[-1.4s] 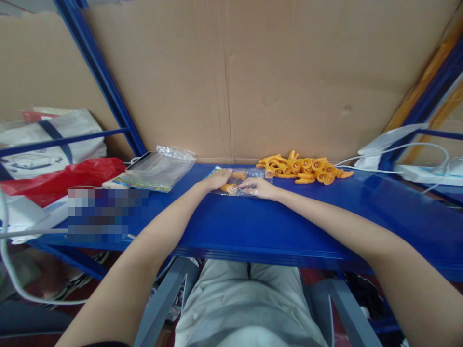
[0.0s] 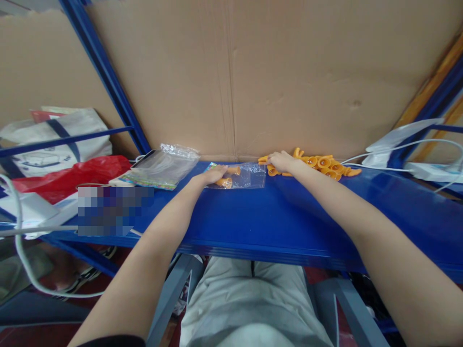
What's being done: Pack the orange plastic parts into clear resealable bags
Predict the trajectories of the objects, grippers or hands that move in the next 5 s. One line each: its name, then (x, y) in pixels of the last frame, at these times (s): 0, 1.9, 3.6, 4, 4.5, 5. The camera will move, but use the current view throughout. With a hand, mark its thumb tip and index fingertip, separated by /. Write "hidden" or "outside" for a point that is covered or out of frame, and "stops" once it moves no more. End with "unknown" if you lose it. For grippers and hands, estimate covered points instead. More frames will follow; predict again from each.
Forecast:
clear resealable bag: (236, 176) (236, 177) (240, 185) stops
orange plastic part: (233, 171) (233, 172) (240, 177) (241, 177) (237, 177) (237, 177)
orange plastic part: (270, 160) (256, 179) (260, 176) (261, 177) (261, 174) (256, 171)
left hand: (228, 166)/(229, 168) (228, 166)/(225, 173) (237, 168)/(237, 174) (237, 169)/(239, 175) (233, 166)/(234, 167) (231, 164)/(234, 167)
right hand: (273, 163)/(267, 167) (261, 172)/(259, 174) (268, 183)/(270, 180) (268, 185)/(270, 181) (270, 181)/(272, 180) (267, 175)/(266, 173)

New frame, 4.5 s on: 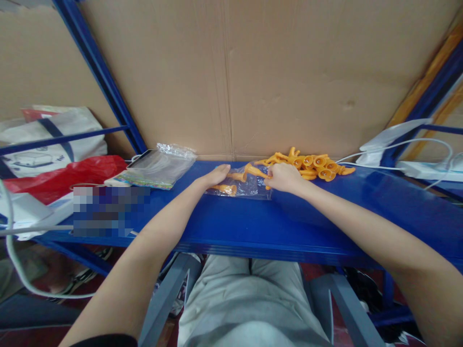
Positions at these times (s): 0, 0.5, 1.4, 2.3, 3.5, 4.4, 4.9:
orange plastic part: (258, 173) (253, 170) (250, 170) (243, 168) (235, 171) (235, 172) (232, 172)
left hand: (230, 165)/(231, 167) (228, 163)/(231, 166) (253, 160)/(254, 162) (225, 159)/(226, 159) (222, 165)/(225, 164) (223, 166)/(227, 163) (222, 171)/(224, 173)
right hand: (267, 180)/(269, 179) (264, 174)/(263, 172) (256, 173)/(253, 172) (253, 168)/(261, 163) (247, 176)/(244, 171) (245, 178)/(241, 177) (240, 176)/(235, 173)

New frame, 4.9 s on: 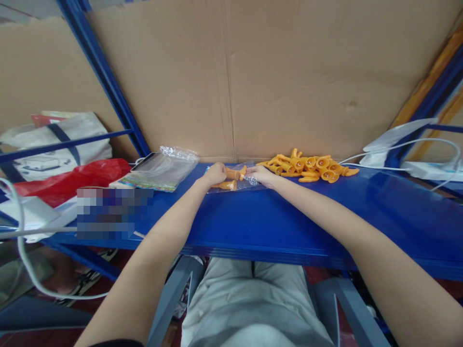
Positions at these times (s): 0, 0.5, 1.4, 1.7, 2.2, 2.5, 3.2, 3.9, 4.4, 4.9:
orange plastic part: (268, 164) (268, 164) (275, 161) (265, 169) (267, 180) (266, 179) (261, 176) (268, 171) (263, 173) (253, 172)
left hand: (224, 173)/(226, 174) (226, 171)/(227, 172) (226, 171)/(227, 172) (226, 171)/(228, 172) (226, 171)/(228, 172) (226, 171)/(228, 171) (224, 165)/(225, 166) stops
right hand: (242, 177)/(238, 175) (270, 162)/(266, 163) (271, 150)/(271, 139) (258, 163)/(257, 152) (258, 176)/(255, 174) (273, 179)/(270, 178) (273, 178)/(271, 179) (279, 172)/(277, 167) (274, 174)/(273, 169) (264, 176)/(262, 171)

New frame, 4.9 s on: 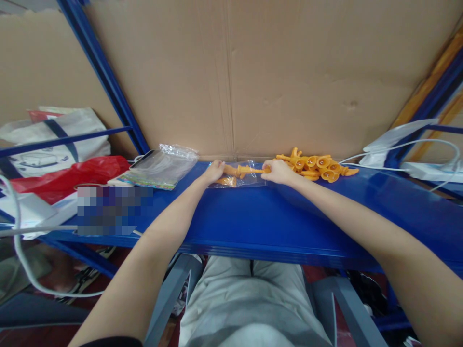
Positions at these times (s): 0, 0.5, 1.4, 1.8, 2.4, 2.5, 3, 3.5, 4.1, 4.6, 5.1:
orange plastic part: (252, 171) (253, 171) (246, 175) (245, 175) (243, 178) (242, 177) (239, 177) hidden hidden hidden hidden
right hand: (263, 175)/(262, 170) (262, 174)/(260, 172) (254, 178)/(253, 174) (256, 175)/(254, 174) (251, 174)/(258, 176) (248, 173)/(256, 175) (249, 173)/(251, 175) (280, 157)/(276, 158) (283, 173)/(284, 167) (287, 154)/(289, 142) (278, 161)/(280, 150)

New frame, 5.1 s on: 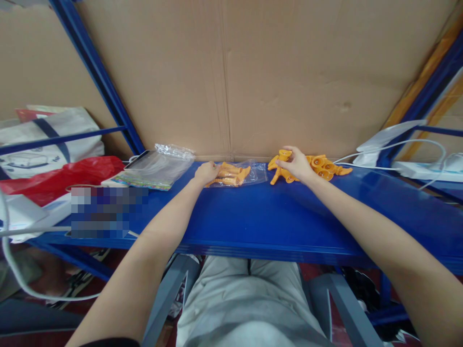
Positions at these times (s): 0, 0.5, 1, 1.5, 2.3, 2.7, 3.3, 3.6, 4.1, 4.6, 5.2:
clear resealable bag: (234, 174) (235, 175) (235, 174) (235, 176) (237, 176) (237, 176) (239, 176) (239, 177) (239, 176) (241, 178) (243, 189)
orange plastic part: (281, 167) (272, 167) (260, 172) (255, 172) (251, 175) (252, 176) (251, 176) (248, 176) (245, 177) hidden hidden
left hand: (219, 166)/(215, 169) (219, 166)/(216, 170) (219, 167)/(217, 169) (221, 167)/(219, 169) (237, 166)/(225, 168) (238, 169)/(226, 167) (236, 163)/(232, 165) (237, 163)/(233, 165) (235, 167)/(235, 168) (235, 170)/(236, 173) (232, 168)/(231, 172)
right hand: (275, 161)/(276, 150) (272, 170)/(273, 172) (267, 172)/(266, 174) (260, 174)/(258, 175) (255, 173)/(252, 169) (262, 172)/(262, 169) (262, 173)/(261, 169) (253, 177)/(256, 172) (257, 172)/(258, 171) (257, 177)/(260, 178) (265, 165)/(274, 174)

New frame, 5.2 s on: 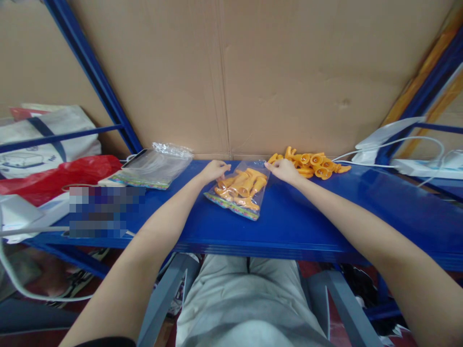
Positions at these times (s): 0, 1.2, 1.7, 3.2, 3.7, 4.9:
clear resealable bag: (242, 188) (251, 191) (248, 190) (244, 191) (242, 192) (374, 173)
left hand: (231, 166)/(230, 171) (233, 173)/(233, 169) (224, 174)/(228, 177) (228, 167)/(232, 172) (229, 164)/(233, 169) (223, 166)/(229, 158)
right hand: (264, 163)/(272, 172) (265, 172)/(265, 168) (266, 172)/(266, 176) (247, 168)/(256, 174) (237, 178)/(240, 177) (395, 155)/(409, 155)

